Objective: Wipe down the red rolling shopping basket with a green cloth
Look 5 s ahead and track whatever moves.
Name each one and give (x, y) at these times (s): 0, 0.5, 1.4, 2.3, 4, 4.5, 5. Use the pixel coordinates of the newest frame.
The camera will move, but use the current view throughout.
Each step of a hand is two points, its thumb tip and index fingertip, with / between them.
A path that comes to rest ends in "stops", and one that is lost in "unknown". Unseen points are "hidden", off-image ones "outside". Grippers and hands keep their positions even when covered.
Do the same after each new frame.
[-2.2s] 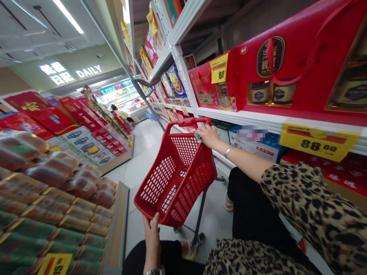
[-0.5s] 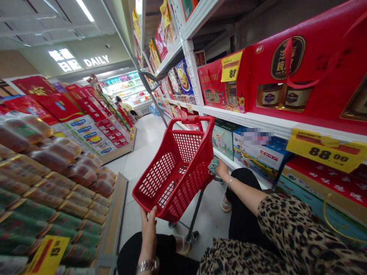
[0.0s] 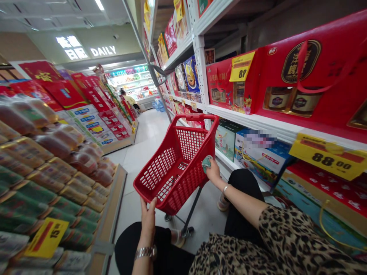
green cloth: (206, 163) (196, 174) (170, 220) (208, 163) (200, 167) (212, 162) (202, 183)
right hand: (208, 167)/(205, 162) (199, 181)/(193, 177) (170, 229)/(170, 228) (214, 168)/(207, 162) (203, 170)/(196, 169) (216, 164)/(210, 162) (203, 186)/(199, 188)

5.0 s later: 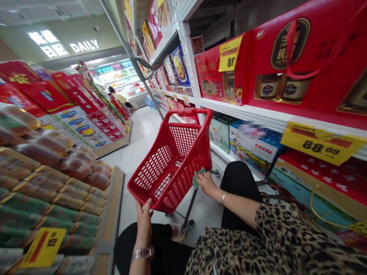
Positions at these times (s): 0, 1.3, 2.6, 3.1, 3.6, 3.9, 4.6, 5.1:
red rolling shopping basket: (171, 164) (172, 164) (175, 161) (177, 159) (179, 159) (182, 160) (172, 158) (168, 158)
green cloth: (198, 178) (212, 158) (197, 190) (174, 197) (195, 163) (203, 139) (187, 145) (175, 151)
left hand: (149, 197)/(137, 192) (150, 197)/(138, 193) (152, 198)/(139, 193) (152, 196)/(143, 190) (152, 197)/(144, 189) (152, 196)/(143, 187) (138, 185)/(133, 184) (151, 185)/(145, 173)
right hand: (199, 182)/(195, 183) (214, 160)/(210, 158) (202, 189)/(197, 191) (177, 206)/(172, 208) (198, 165)/(191, 165) (208, 139)/(201, 134) (189, 143)/(187, 143) (177, 150)/(176, 149)

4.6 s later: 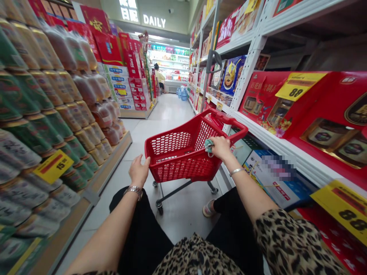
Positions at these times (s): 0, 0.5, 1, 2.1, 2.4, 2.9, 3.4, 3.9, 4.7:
red rolling shopping basket: (189, 150) (186, 149) (182, 150) (177, 155) stops
green cloth: (209, 146) (196, 146) (182, 152) (208, 147) (181, 162) (204, 156) (231, 142) (213, 154) (203, 176)
left hand: (149, 158)/(144, 155) (160, 164)/(159, 151) (164, 164)/(166, 153) (159, 167)/(162, 159) (157, 169)/(160, 159) (159, 166)/(161, 159) stops
right hand: (212, 145)/(209, 144) (198, 146)/(196, 145) (185, 152)/(184, 150) (214, 150)/(206, 144) (182, 164)/(177, 164) (201, 160)/(196, 159) (237, 148)/(232, 139) (220, 158)/(214, 150) (210, 180)/(202, 173)

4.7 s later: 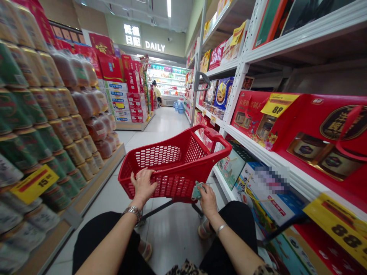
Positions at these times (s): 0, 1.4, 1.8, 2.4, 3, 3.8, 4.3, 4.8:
green cloth: (197, 191) (182, 181) (188, 186) (189, 186) (170, 186) (192, 194) (174, 193) (197, 196)
right hand: (205, 195)/(197, 188) (185, 184)/(178, 180) (193, 188)/(185, 183) (194, 188)/(186, 184) (162, 195)/(159, 194) (191, 196)/(185, 193) (167, 201)/(166, 200) (198, 196)/(192, 194)

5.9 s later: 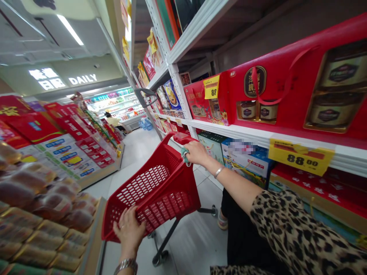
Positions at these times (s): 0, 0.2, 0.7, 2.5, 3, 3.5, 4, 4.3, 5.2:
red rolling shopping basket: (155, 191) (153, 192) (145, 200) (146, 199) (151, 196) (156, 188) (162, 183) (163, 189) (167, 187)
green cloth: (185, 156) (180, 159) (173, 179) (165, 205) (173, 180) (162, 205) (151, 217) (172, 180) (195, 149)
left hand: (140, 218)/(138, 207) (137, 218)/(130, 206) (168, 201)/(155, 187) (129, 205)/(139, 209) (132, 201)/(141, 208) (132, 201)/(142, 206) (140, 224)/(138, 209) (147, 219)/(144, 209) (157, 209)/(155, 205)
right hand: (186, 152)/(185, 152) (181, 157)/(181, 157) (169, 182)/(169, 181) (164, 200)/(157, 195) (175, 174)/(169, 172) (158, 203)/(157, 196) (148, 218)/(144, 206) (172, 177)/(164, 173) (194, 149)/(191, 148)

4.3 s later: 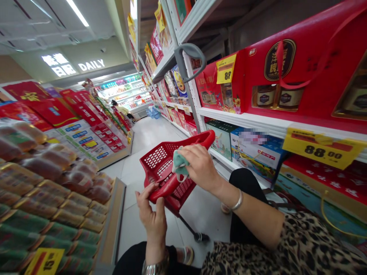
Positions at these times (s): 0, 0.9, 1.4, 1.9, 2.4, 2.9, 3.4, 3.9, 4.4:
red rolling shopping basket: (172, 172) (175, 170) (169, 173) (169, 173) (166, 175) (167, 174) (168, 173) stops
green cloth: (181, 163) (203, 136) (199, 136) (192, 144) (166, 170) (150, 185) (149, 186) (152, 185) (175, 160)
left hand: (157, 197)/(155, 188) (166, 189)/(165, 186) (141, 185)/(148, 185) (129, 187)/(129, 187) (124, 191)/(122, 191) (123, 191)/(120, 194) (134, 190)/(122, 187) (134, 192)/(121, 189) (134, 192)/(123, 186)
right hand: (181, 160)/(173, 156) (202, 135)/(200, 135) (198, 135)/(197, 135) (191, 143)/(189, 143) (167, 166)/(163, 167) (153, 180)/(150, 182) (151, 181)/(148, 183) (155, 178)/(151, 181) (176, 157)/(172, 157)

